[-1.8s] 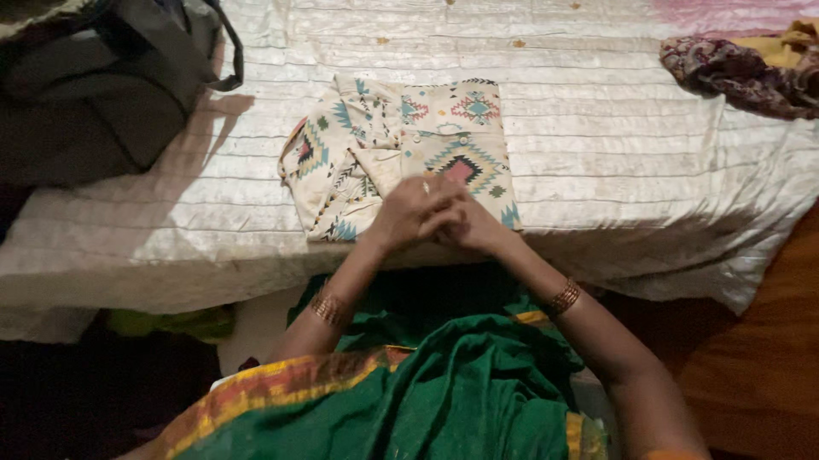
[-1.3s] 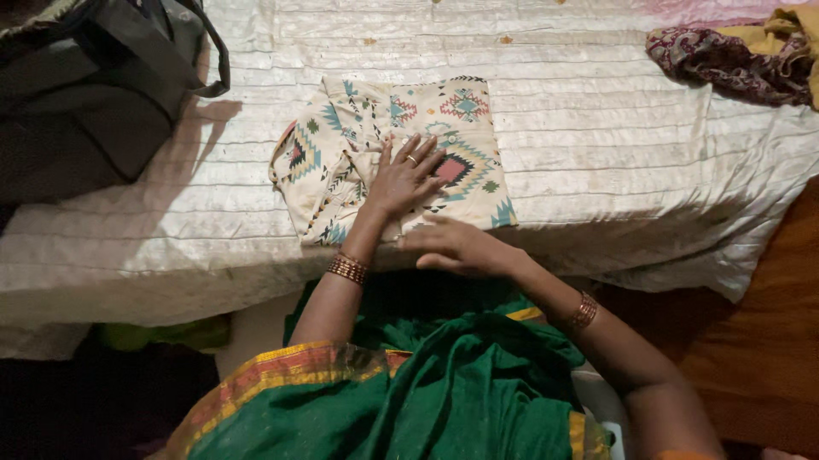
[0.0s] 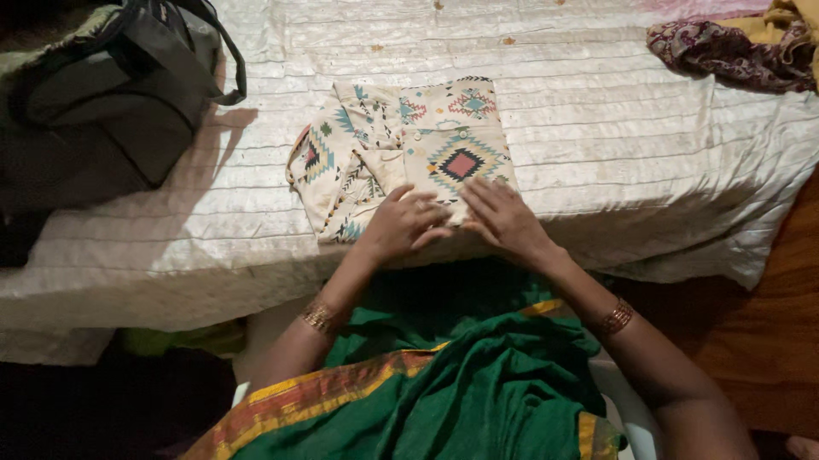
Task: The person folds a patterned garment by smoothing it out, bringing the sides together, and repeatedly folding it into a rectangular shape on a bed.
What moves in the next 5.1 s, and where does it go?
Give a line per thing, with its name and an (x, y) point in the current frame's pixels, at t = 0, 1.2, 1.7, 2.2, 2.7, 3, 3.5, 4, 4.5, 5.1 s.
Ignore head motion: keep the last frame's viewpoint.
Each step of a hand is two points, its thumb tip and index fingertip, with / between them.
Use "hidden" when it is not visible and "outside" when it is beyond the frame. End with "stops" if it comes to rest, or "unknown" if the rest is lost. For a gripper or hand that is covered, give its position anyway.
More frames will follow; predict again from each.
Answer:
left hand: (444, 235)/(447, 210) (453, 151)/(428, 125) (452, 147)/(427, 118) (454, 147)/(428, 119) (452, 147)/(429, 118) (450, 145)/(426, 118) (450, 146)/(426, 119) (448, 146)/(425, 119) (450, 209)/(451, 168) (454, 274)/(466, 229)
right hand: (468, 227)/(466, 192) (444, 142)/(420, 124) (444, 86)/(443, 72) (411, 126)/(396, 122) (421, 76)/(420, 58) (480, 66)/(465, 51) (419, 83)/(412, 70) (475, 131)/(468, 97) (468, 212)/(452, 178) (525, 182)/(507, 168)

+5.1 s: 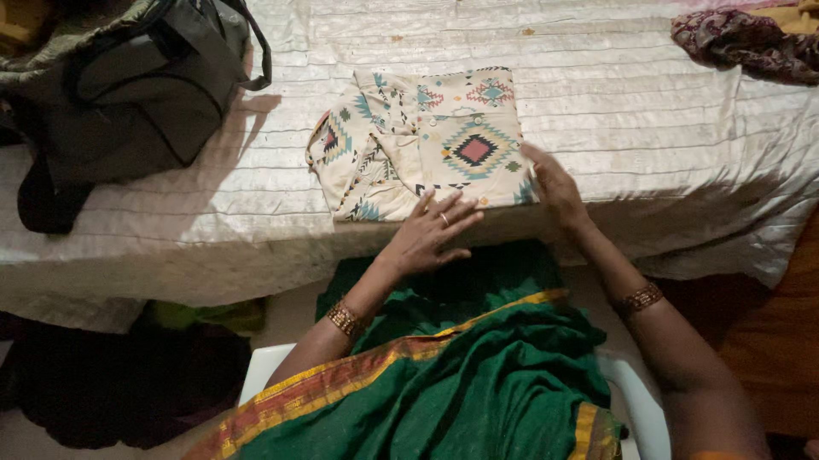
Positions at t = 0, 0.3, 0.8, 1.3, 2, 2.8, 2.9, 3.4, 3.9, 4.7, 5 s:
cream patterned shirt: (422, 144) (422, 144) (422, 144) (422, 147) (354, 149) stops
left hand: (468, 256)/(481, 212) (491, 227)/(500, 178) (427, 167)/(408, 130) (414, 155)/(404, 134) (304, 165)/(326, 144) (306, 139)/(258, 118) (320, 117)/(279, 90) (375, 186)/(332, 141) (368, 177)/(333, 137) (410, 242)/(407, 178) (413, 236)/(409, 178)
right hand: (540, 167)/(523, 155) (576, 150)/(545, 148) (559, 152)/(537, 151) (498, 117)/(510, 99) (408, 120)/(418, 102) (382, 259)/(356, 224) (385, 268)/(361, 239) (340, 170)/(321, 150) (380, 102)/(372, 82) (394, 96)/(395, 77) (453, 132)/(450, 103)

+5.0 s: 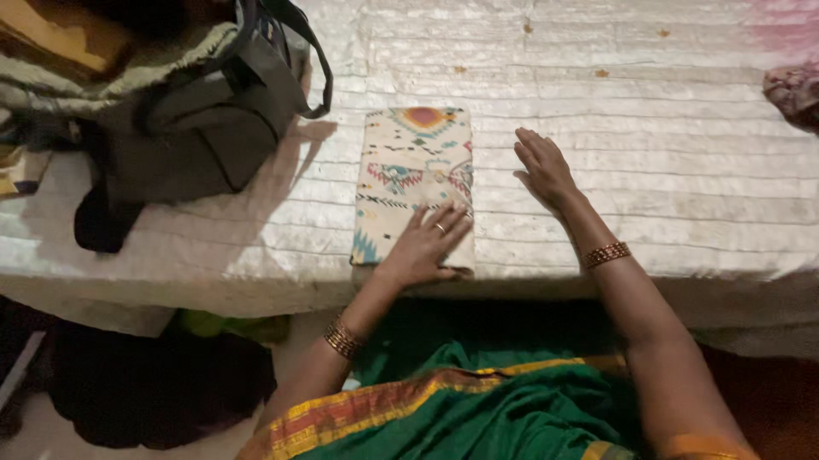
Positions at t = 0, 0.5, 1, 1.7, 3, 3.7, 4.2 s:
cream patterned shirt: (416, 188) (416, 188) (417, 185) (515, 110) (496, 197) (497, 197) (488, 196)
left hand: (467, 278)/(469, 218) (447, 268)/(446, 215) (424, 193)/(408, 164) (434, 130)/(486, 122) (467, 165)/(459, 158) (437, 150)/(419, 140) (453, 163)/(448, 158)
right hand: (516, 169)/(517, 139) (530, 184)/(535, 163) (470, 171)/(471, 169) (493, 90)/(495, 56) (571, 183)/(573, 165) (509, 155)/(516, 117) (507, 143)/(506, 133)

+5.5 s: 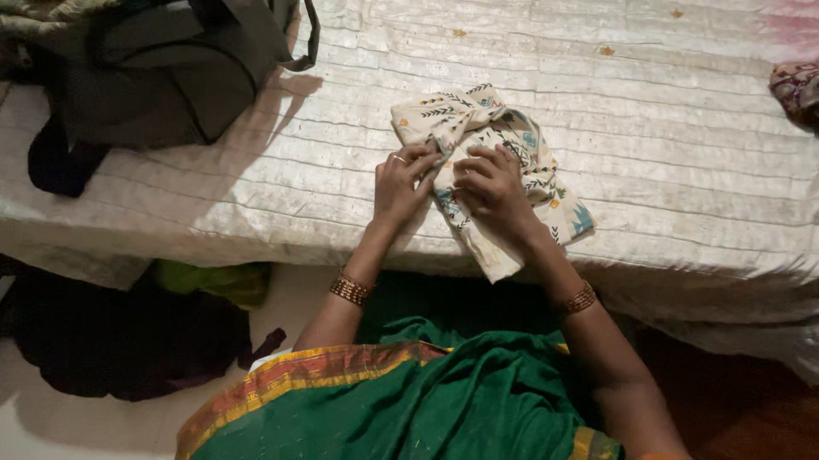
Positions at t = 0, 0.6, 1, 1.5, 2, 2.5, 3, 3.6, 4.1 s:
left hand: (437, 174)/(440, 159) (469, 197)/(457, 167) (475, 200)/(470, 187) (462, 199)/(460, 200) (497, 203)/(487, 188) (510, 219)/(501, 185) (503, 213)/(496, 180) (491, 178)/(485, 162) (498, 188)/(501, 172)
right hand: (457, 194)/(458, 187) (508, 186)/(507, 169) (579, 177)/(571, 159) (562, 184)/(565, 180) (576, 175)/(568, 166) (564, 171)/(569, 160) (542, 135)/(551, 118) (539, 142)/(530, 124) (495, 233)/(493, 219)

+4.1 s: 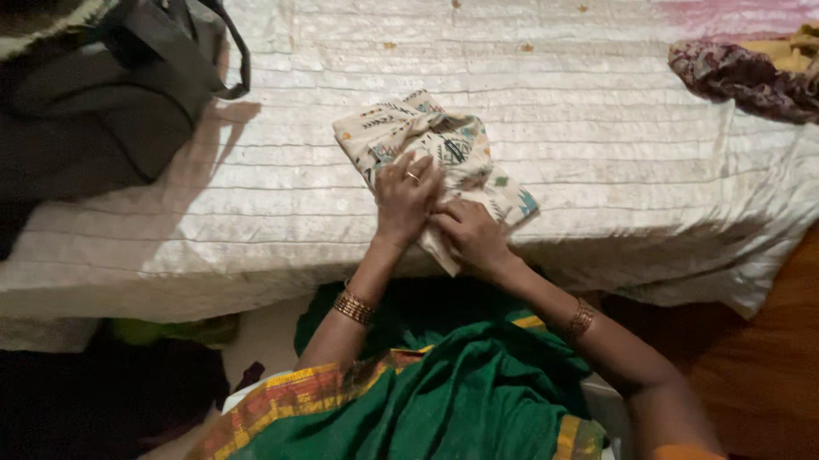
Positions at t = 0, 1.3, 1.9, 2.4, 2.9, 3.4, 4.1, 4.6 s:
cream patterned shirt: (435, 174) (428, 173) (432, 175) (432, 178) (429, 182) (427, 189) (432, 184) (424, 178)
left hand: (441, 184)/(441, 168) (461, 230)/(458, 200) (470, 230)/(456, 192) (424, 187)/(381, 155) (426, 191)/(386, 155) (429, 190)/(390, 155) (424, 194)/(395, 157) (425, 187)/(394, 154)
right hand: (446, 227)/(442, 214) (506, 177)/(508, 165) (439, 163)/(437, 141) (456, 141)/(463, 112) (425, 139)/(435, 118) (401, 125)/(414, 117) (351, 169)/(353, 149) (443, 85)/(450, 68)

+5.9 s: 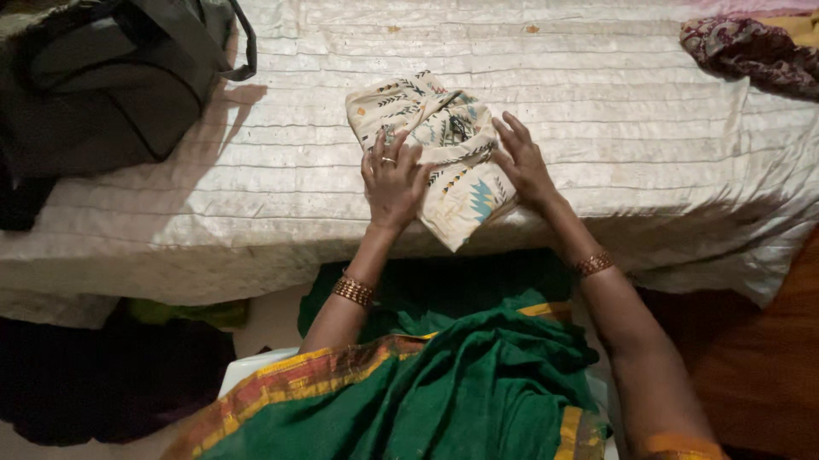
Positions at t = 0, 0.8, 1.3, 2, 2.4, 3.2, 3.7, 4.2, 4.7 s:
cream patterned shirt: (438, 153) (440, 154) (447, 153) (441, 150) (479, 158) (469, 150) (464, 151) (465, 155) (470, 140)
left hand: (433, 167)/(420, 152) (481, 239)/(473, 195) (467, 253)/(435, 198) (463, 216)/(478, 209) (495, 208)/(504, 220) (402, 151)/(365, 118) (419, 112)/(409, 117) (411, 111)/(387, 98) (446, 184)/(446, 162)
right hand: (492, 151)/(495, 120) (474, 200)/(466, 184) (535, 170)/(537, 151) (503, 185)/(544, 143) (567, 173)/(598, 132) (543, 131)/(573, 84) (513, 133)/(520, 110) (497, 125)/(507, 99) (478, 173)/(490, 168)

